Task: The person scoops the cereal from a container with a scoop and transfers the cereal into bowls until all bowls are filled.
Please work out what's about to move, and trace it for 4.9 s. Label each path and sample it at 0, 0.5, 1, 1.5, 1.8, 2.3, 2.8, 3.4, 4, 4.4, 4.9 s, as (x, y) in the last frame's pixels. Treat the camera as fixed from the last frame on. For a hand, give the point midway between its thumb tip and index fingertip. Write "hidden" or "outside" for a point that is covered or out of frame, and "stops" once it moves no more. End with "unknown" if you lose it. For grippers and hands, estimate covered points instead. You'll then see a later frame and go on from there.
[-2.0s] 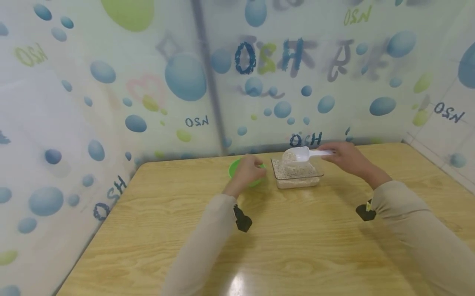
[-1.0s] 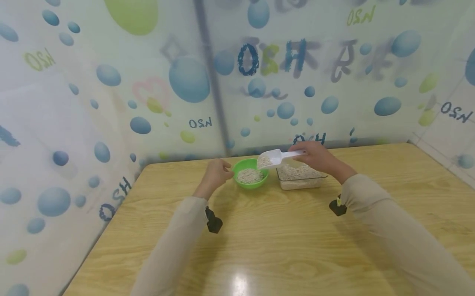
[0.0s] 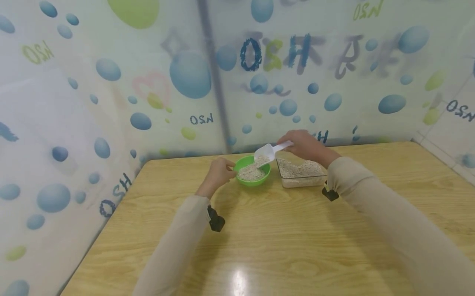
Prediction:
white plastic scoop: (269, 153) (269, 153) (269, 156) (287, 143) (302, 146) (307, 152) (300, 151) (301, 158) (315, 160) (310, 164) (303, 165)
left hand: (232, 169) (233, 169) (232, 169) (234, 168) (250, 167) (273, 172) stops
right hand: (278, 147) (278, 146) (276, 146) (297, 136) (313, 137) (317, 142) (309, 141) (308, 150) (322, 153) (320, 159) (312, 162)

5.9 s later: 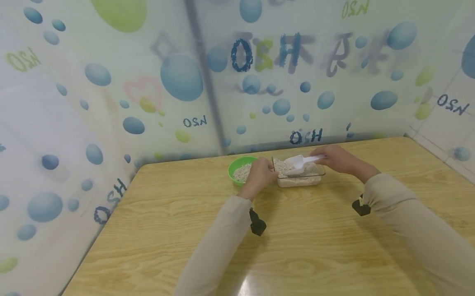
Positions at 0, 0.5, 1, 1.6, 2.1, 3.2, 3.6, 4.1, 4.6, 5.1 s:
white plastic scoop: (299, 162) (304, 158) (303, 153) (293, 149) (275, 154) (252, 160) (253, 159) (257, 159) (263, 155) (280, 149)
left hand: (267, 172) (267, 172) (269, 174) (251, 163) (228, 163) (227, 170) (227, 170) (227, 170) (226, 170) (233, 168)
right hand: (310, 159) (315, 154) (315, 152) (306, 147) (287, 150) (261, 155) (261, 155) (264, 154) (271, 148) (292, 144)

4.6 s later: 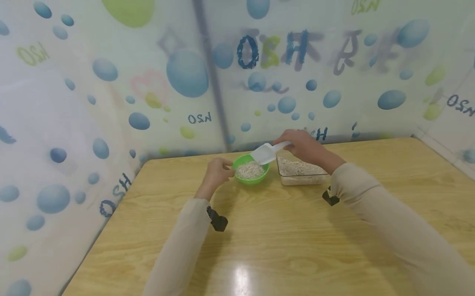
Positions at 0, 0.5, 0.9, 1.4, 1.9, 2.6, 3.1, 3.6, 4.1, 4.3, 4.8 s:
white plastic scoop: (267, 153) (285, 147) (305, 150) (311, 156) (310, 159) (299, 162) (300, 160) (304, 157) (308, 156) (306, 153) (283, 153)
left hand: (231, 167) (237, 166) (267, 167) (274, 172) (273, 171) (274, 170) (274, 170) (275, 172) (275, 169) (268, 164) (240, 161)
right hand: (276, 146) (297, 143) (316, 145) (320, 149) (319, 155) (308, 159) (310, 158) (316, 155) (321, 154) (319, 152) (298, 152)

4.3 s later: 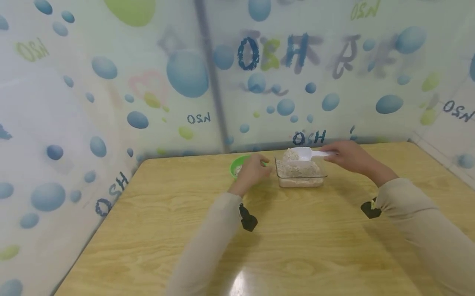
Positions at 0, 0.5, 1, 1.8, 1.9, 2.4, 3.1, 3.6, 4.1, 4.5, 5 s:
white plastic scoop: (304, 155) (282, 154) (266, 157) (256, 158) (257, 157) (262, 155) (271, 152) (293, 149) (312, 157) (316, 163) (310, 167)
left hand: (267, 165) (238, 161) (229, 166) (230, 167) (230, 167) (230, 167) (229, 167) (241, 160) (270, 163) (274, 166) (276, 172)
right hand: (318, 154) (297, 154) (279, 154) (265, 150) (265, 150) (271, 149) (279, 144) (302, 141) (317, 148) (322, 157) (321, 163)

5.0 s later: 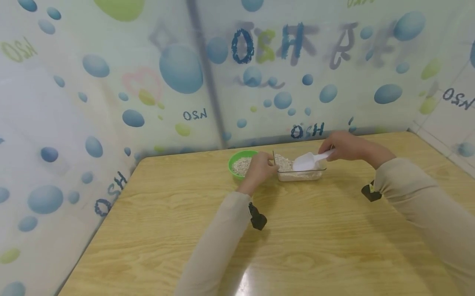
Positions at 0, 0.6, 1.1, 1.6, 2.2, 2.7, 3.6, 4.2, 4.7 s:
white plastic scoop: (308, 161) (302, 161) (297, 159) (296, 158) (302, 153) (302, 147) (271, 152) (265, 155) (262, 155)
left hand: (274, 167) (270, 166) (270, 164) (270, 165) (268, 165) (267, 163) (223, 159) (226, 164) (227, 163)
right hand: (319, 157) (310, 157) (306, 155) (305, 155) (315, 150) (316, 145) (284, 147) (274, 146) (270, 147)

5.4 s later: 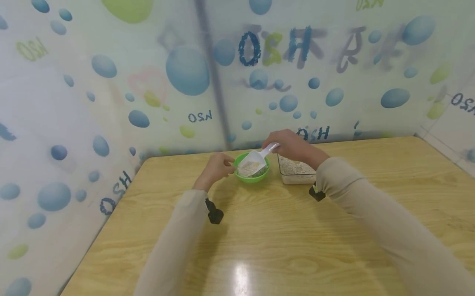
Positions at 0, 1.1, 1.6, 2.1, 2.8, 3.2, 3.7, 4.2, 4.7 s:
white plastic scoop: (256, 160) (270, 154) (285, 151) (317, 156) (316, 159) (308, 159) (297, 159) stops
left hand: (232, 165) (232, 166) (234, 163) (269, 167) (274, 170) stops
right hand: (265, 150) (279, 145) (297, 143) (328, 148) (325, 150) (317, 151) (306, 152) (308, 157) (311, 159)

